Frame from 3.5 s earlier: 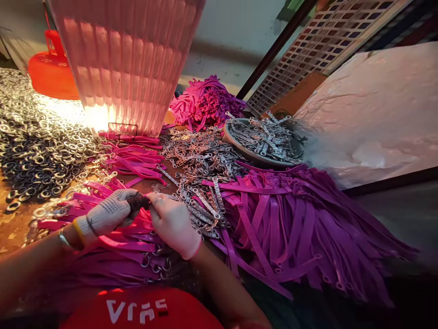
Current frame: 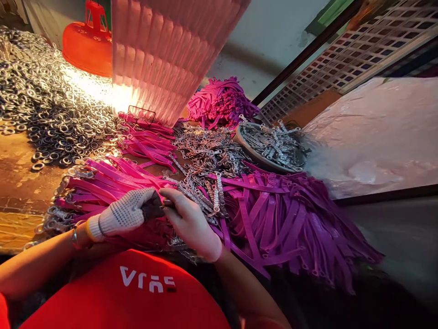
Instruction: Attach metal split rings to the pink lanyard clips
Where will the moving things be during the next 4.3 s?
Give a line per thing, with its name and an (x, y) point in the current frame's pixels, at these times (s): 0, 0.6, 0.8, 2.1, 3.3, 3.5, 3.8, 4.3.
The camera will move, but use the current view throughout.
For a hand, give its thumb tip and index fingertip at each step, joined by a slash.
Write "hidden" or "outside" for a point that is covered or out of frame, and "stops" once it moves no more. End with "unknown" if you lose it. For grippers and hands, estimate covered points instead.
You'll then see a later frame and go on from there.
handful of metal rings: hidden hidden hidden hidden (122, 189) (144, 199) (143, 202) (140, 209)
silver patterned strap: hidden hidden hidden hidden (216, 173) (212, 175) (191, 186) hidden
pink lanyard strap: hidden hidden (156, 151) (144, 169) hidden hidden hidden hidden
right hand: (167, 207)/(158, 191) (188, 183)/(184, 193) (216, 180)/(205, 177) (160, 196)/(161, 179) (219, 176)/(222, 175) (218, 177)/(217, 175) (199, 177)/(193, 175) (151, 201)/(139, 189)

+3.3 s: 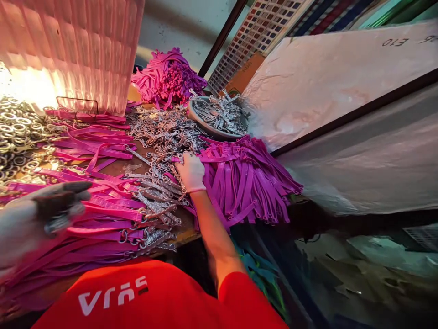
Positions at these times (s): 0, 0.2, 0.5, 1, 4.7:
handful of metal rings: (58, 222) (90, 225) (93, 226) (89, 238) hidden
silver patterned strap: (176, 160) (173, 163) (151, 184) hidden hidden
left hand: (68, 201)/(85, 191) (102, 207)/(113, 192) (101, 197)/(114, 207) (94, 232)/(100, 220) unknown
right hand: (179, 162)/(182, 160) (179, 163)/(178, 161) (155, 173)/(150, 171) (101, 223)/(81, 214) (181, 190)/(175, 191)

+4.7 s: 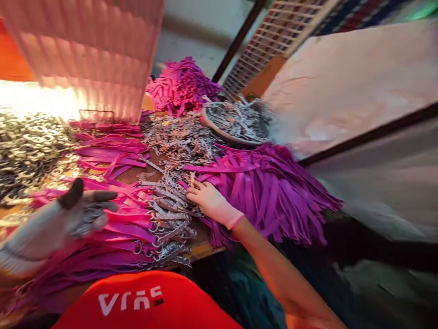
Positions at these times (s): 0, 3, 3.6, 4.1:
right hand: (196, 199)/(189, 200) (130, 208)/(126, 201) (125, 223)/(133, 216) (193, 190)/(195, 189)

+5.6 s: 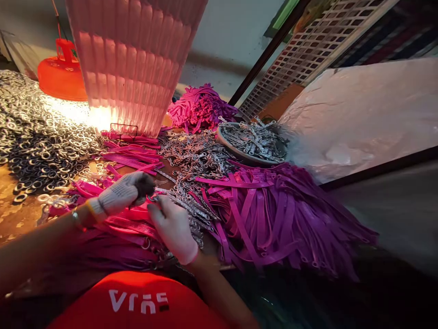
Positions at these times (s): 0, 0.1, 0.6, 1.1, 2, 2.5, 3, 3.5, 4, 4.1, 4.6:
handful of metal rings: hidden hidden hidden hidden hidden hidden (112, 196) hidden hidden hidden (129, 224)
silver patterned strap: hidden hidden hidden hidden hidden hidden (199, 191) (195, 238) (189, 260) (179, 266) (149, 204)
silver patterned strap: (163, 192) (166, 191) (166, 189) (155, 194) (152, 209) (173, 217) (191, 229) hidden hidden hidden hidden
pink lanyard strap: hidden (132, 161) (132, 158) (118, 178) (126, 193) (136, 194) (144, 207) hidden hidden hidden hidden
left hand: (147, 192)/(151, 189) (152, 183)/(154, 183) (151, 172)/(151, 175) (139, 198)/(137, 203) (137, 214)/(136, 219) (106, 184)/(110, 186) (126, 190)/(131, 176) (143, 193)/(141, 178) (145, 210)/(148, 192) (144, 210)/(144, 194) (140, 208)/(137, 192)
right hand: (152, 204)/(151, 207) (160, 202)/(156, 203) (169, 196)/(161, 191) (148, 199)/(142, 192) (140, 216)/(144, 209) (155, 218)/(161, 213) (195, 191)/(194, 190) (174, 190)/(171, 184) (142, 217)/(129, 209) (141, 216)/(131, 208) (152, 208)/(148, 193)

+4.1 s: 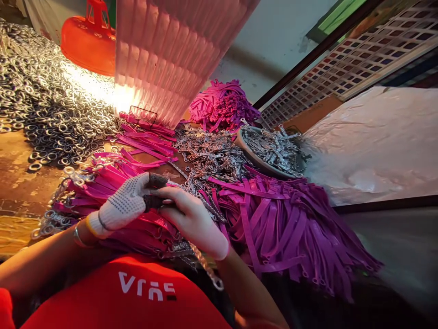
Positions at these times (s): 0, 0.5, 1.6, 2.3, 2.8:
silver patterned strap: (203, 262) (170, 194) (196, 183) (180, 187) (171, 199)
pink lanyard strap: hidden hidden (149, 145) (139, 166) (133, 174)
left hand: (169, 200)/(168, 184) (167, 197)/(159, 180) (170, 162)/(166, 162) (166, 195)/(162, 203) (154, 203)/(155, 209)
right hand: (162, 206)/(153, 195) (174, 199)/(171, 183) (205, 193)/(199, 182) (176, 196)/(171, 188) (161, 206)/(165, 194)

